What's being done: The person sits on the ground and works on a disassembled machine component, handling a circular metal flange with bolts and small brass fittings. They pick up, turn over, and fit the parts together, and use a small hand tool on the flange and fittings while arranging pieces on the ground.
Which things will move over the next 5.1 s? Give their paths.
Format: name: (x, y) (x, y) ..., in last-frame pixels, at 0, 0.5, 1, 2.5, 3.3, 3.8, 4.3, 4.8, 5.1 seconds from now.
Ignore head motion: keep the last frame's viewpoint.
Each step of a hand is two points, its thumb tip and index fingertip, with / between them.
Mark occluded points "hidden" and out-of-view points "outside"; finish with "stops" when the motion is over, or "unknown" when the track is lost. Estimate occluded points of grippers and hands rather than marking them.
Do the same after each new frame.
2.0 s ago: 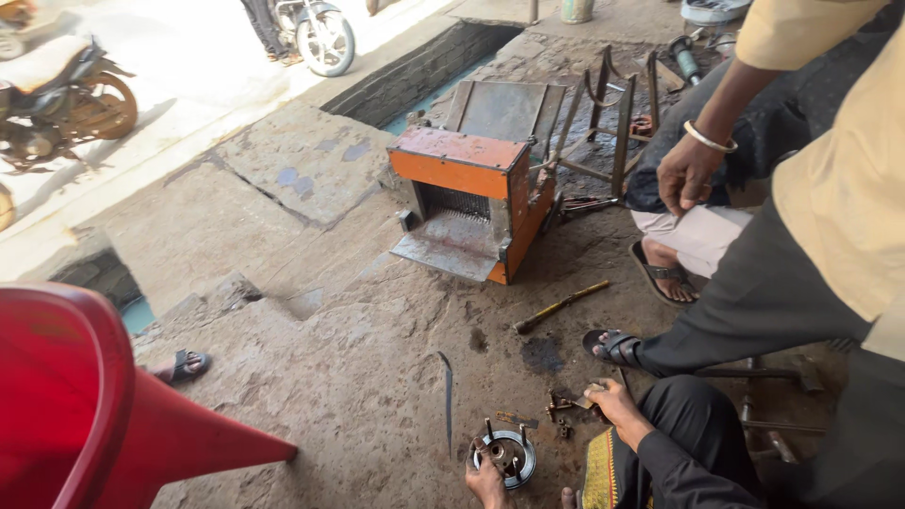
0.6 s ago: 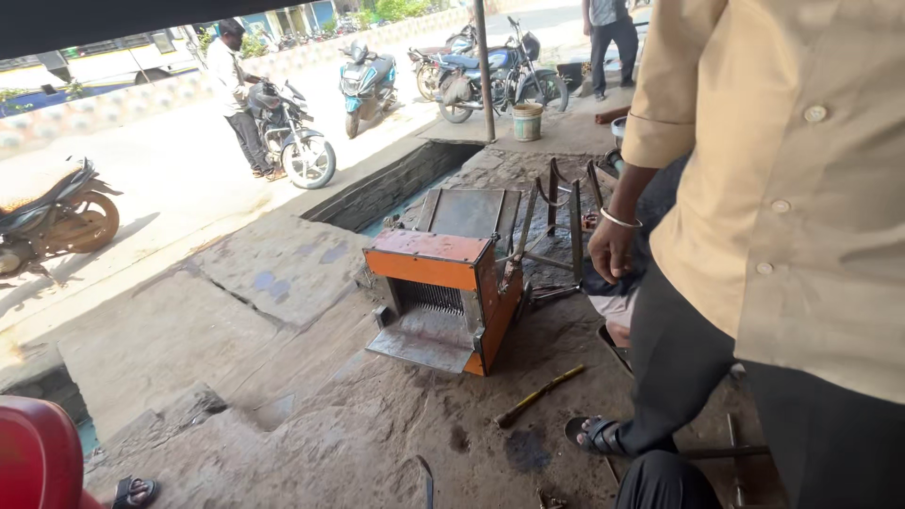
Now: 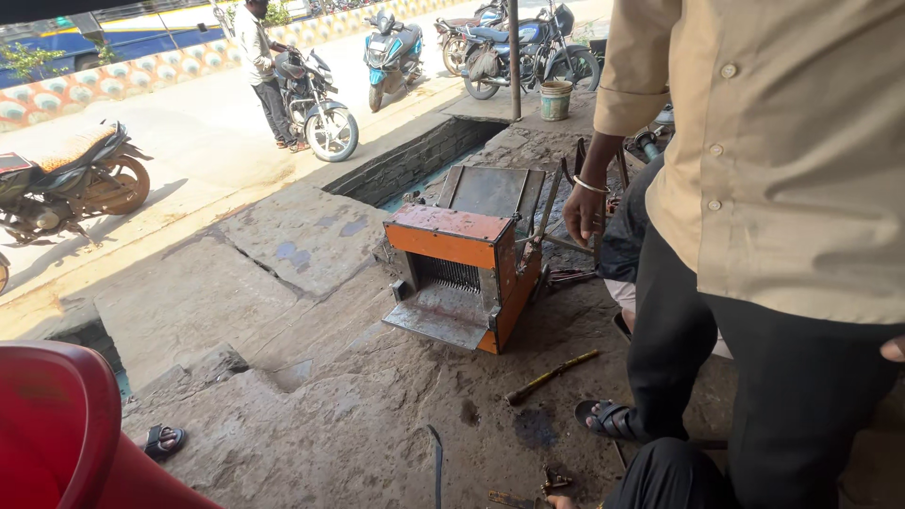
small flat dark abrasive piece: hidden outside outside outside (521, 486) (526, 445) hidden hidden hidden
right hand: (514, 487)/(517, 476) (522, 504)/(530, 499) outside outside/(534, 504) (512, 480)/(506, 482) (519, 448)/(519, 454) (482, 470)/(490, 465) (490, 454)/(496, 453) (491, 447)/(498, 446)

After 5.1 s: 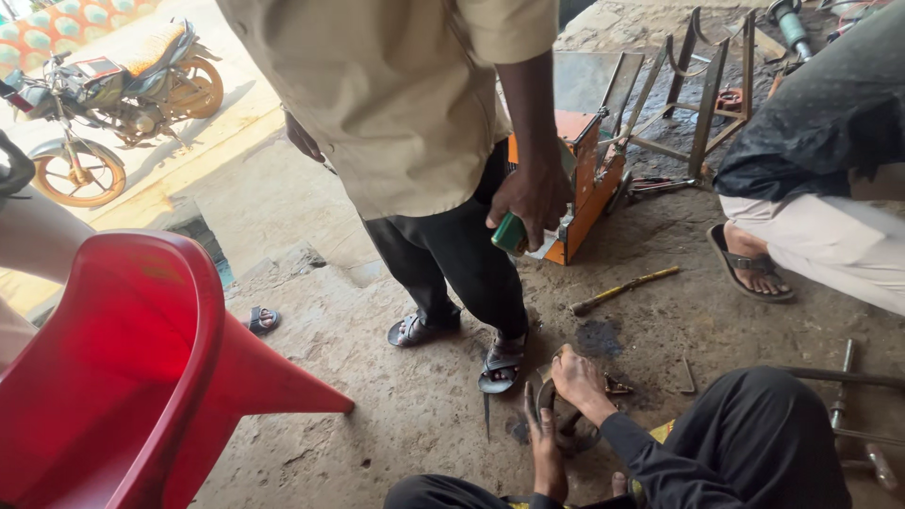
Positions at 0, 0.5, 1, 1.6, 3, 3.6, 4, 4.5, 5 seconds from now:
circular metal flange assembly: (563, 417) (558, 422) (567, 409) (571, 398) (550, 402) (568, 421) (563, 428) (554, 420) (553, 412)
small flat dark abrasive piece: hidden hidden hidden hidden (590, 336) (625, 400) (623, 397) (607, 396) (617, 394)
left hand: (533, 410)/(540, 390) (526, 408)/(526, 382) (547, 401)/(529, 381) (571, 389)/(549, 363) (505, 394)/(543, 402) (525, 404)/(541, 399) (528, 401)/(537, 398) (506, 396)/(524, 389) (507, 405)/(533, 418)
right hand: (553, 352)/(560, 352) (547, 360)/(555, 361) (564, 354)/(564, 363) (567, 352)/(565, 360) (609, 332)/(594, 316) (609, 378)/(605, 379) (610, 377)/(607, 378) (589, 378)/(588, 379) (606, 403)/(601, 385)

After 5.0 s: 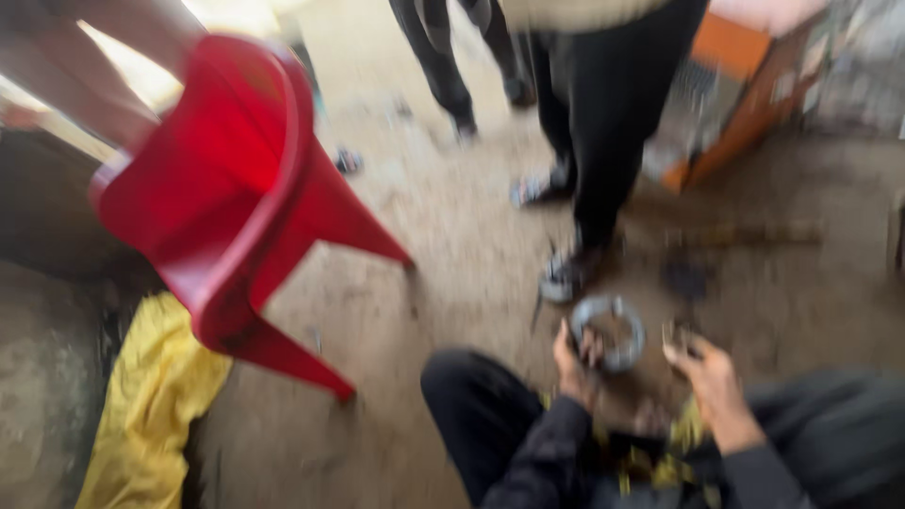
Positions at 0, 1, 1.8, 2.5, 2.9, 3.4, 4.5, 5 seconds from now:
circular metal flange assembly: (605, 335) (589, 361) (592, 362) (586, 351) stops
small flat dark abrasive piece: (680, 341) (650, 366) (645, 371) (646, 368) (647, 370) (611, 367) hidden hidden
left hand: (561, 313)/(582, 333) (547, 349)/(558, 350) (549, 344)/(559, 345) (545, 336)/(556, 332) (544, 335)/(553, 331) (553, 334)/(562, 334) stops
right hand: (666, 346)/(666, 326) (642, 360)/(647, 355) (632, 369)/(643, 372) (634, 367)/(644, 370) (635, 368)/(645, 371) (617, 380)/(613, 361) (621, 376)/(615, 350) (616, 375)/(609, 347)

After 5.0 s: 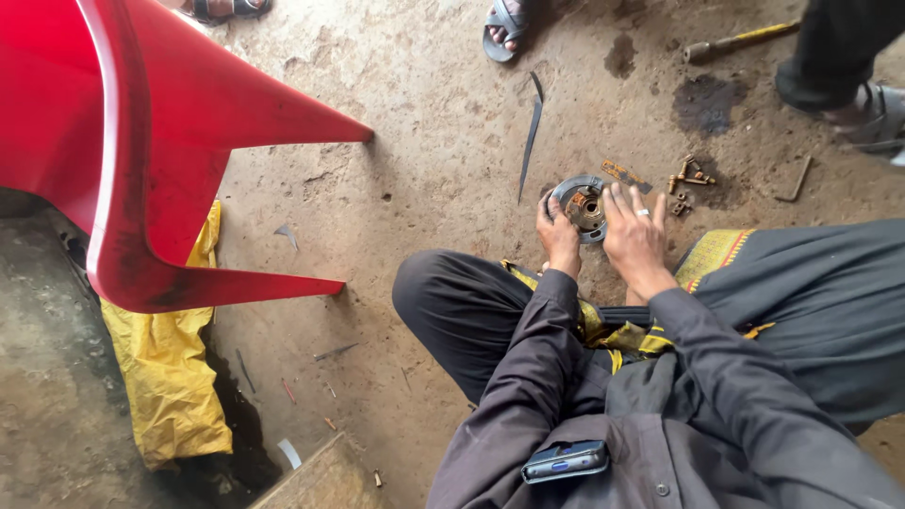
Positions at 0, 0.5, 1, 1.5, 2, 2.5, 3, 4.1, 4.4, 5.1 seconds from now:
left hand: (550, 192)/(556, 184) (552, 189)/(559, 183) (552, 191)/(557, 186) (552, 188)/(559, 184) (551, 190)/(558, 185) (555, 190)/(560, 187) (554, 175)/(561, 174) (556, 171)/(560, 169) stops
right hand: (615, 226)/(609, 197) (616, 224)/(609, 196) (616, 219)/(609, 190) (614, 219)/(604, 191) (607, 205)/(602, 179) (620, 210)/(607, 184) (627, 203)/(603, 179) (617, 226)/(602, 200) (618, 222)/(604, 196) (623, 219)/(607, 193)

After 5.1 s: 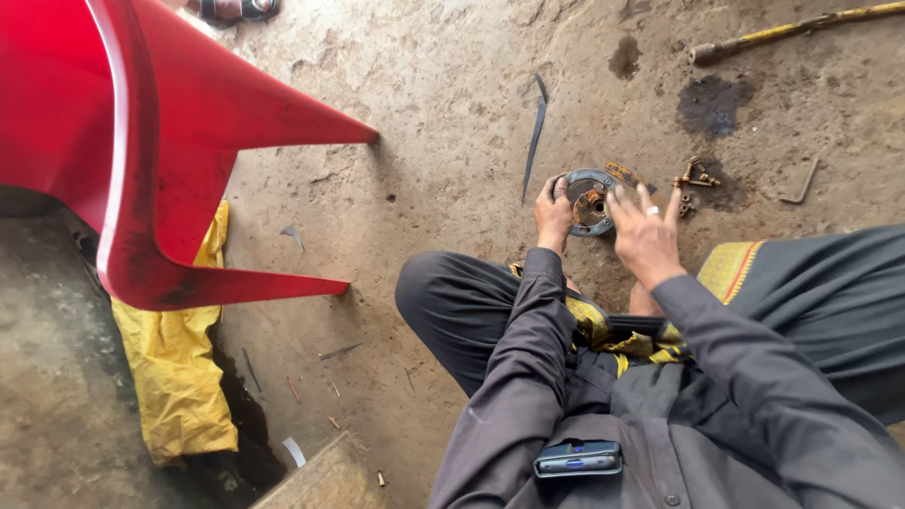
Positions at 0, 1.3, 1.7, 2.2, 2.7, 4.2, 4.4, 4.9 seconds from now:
small flat dark abrasive piece: hidden hidden hidden hidden (654, 177) (633, 242) stops
left hand: (564, 168)/(564, 165) (570, 168)/(570, 166) (573, 169)/(571, 166) (573, 169)/(574, 165) (573, 165)/(571, 163) (574, 208)/(572, 215) (577, 202)/(572, 206) (576, 200)/(572, 205)
right hand: (627, 221)/(612, 195) (624, 196)/(606, 176) (620, 195)/(603, 174) (623, 197)/(603, 177) (647, 182)/(645, 175) (619, 239)/(623, 233) stops

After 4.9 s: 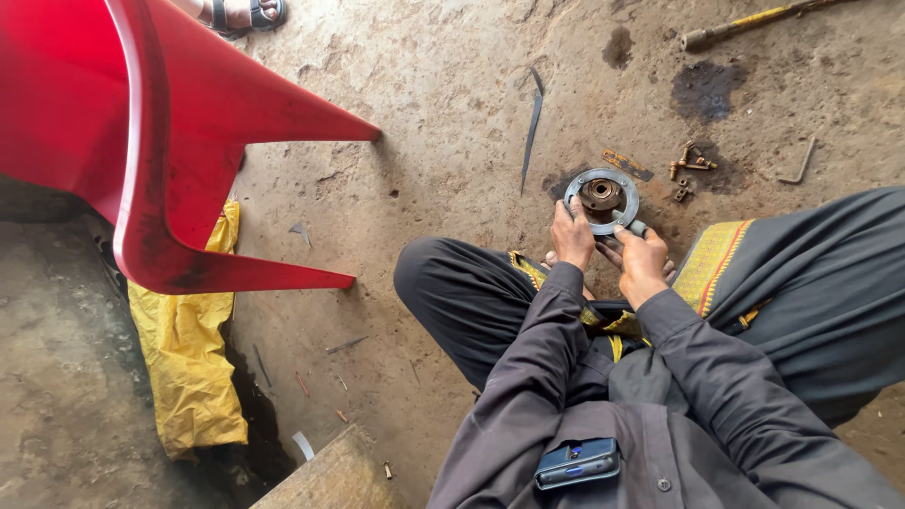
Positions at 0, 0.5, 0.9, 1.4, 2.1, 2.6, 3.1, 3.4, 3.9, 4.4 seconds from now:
small flat dark abrasive piece: (636, 228) (642, 234) (663, 224) hidden hidden hidden hidden hidden hidden hidden
right hand: (620, 228)/(623, 222) (623, 234)/(625, 228) (653, 222)/(651, 216) (622, 231)/(623, 205) (629, 225)/(630, 201) (627, 225)/(627, 200) (623, 235)/(621, 210) (625, 238)/(623, 212) (630, 218)/(629, 193) (624, 211)/(623, 185)

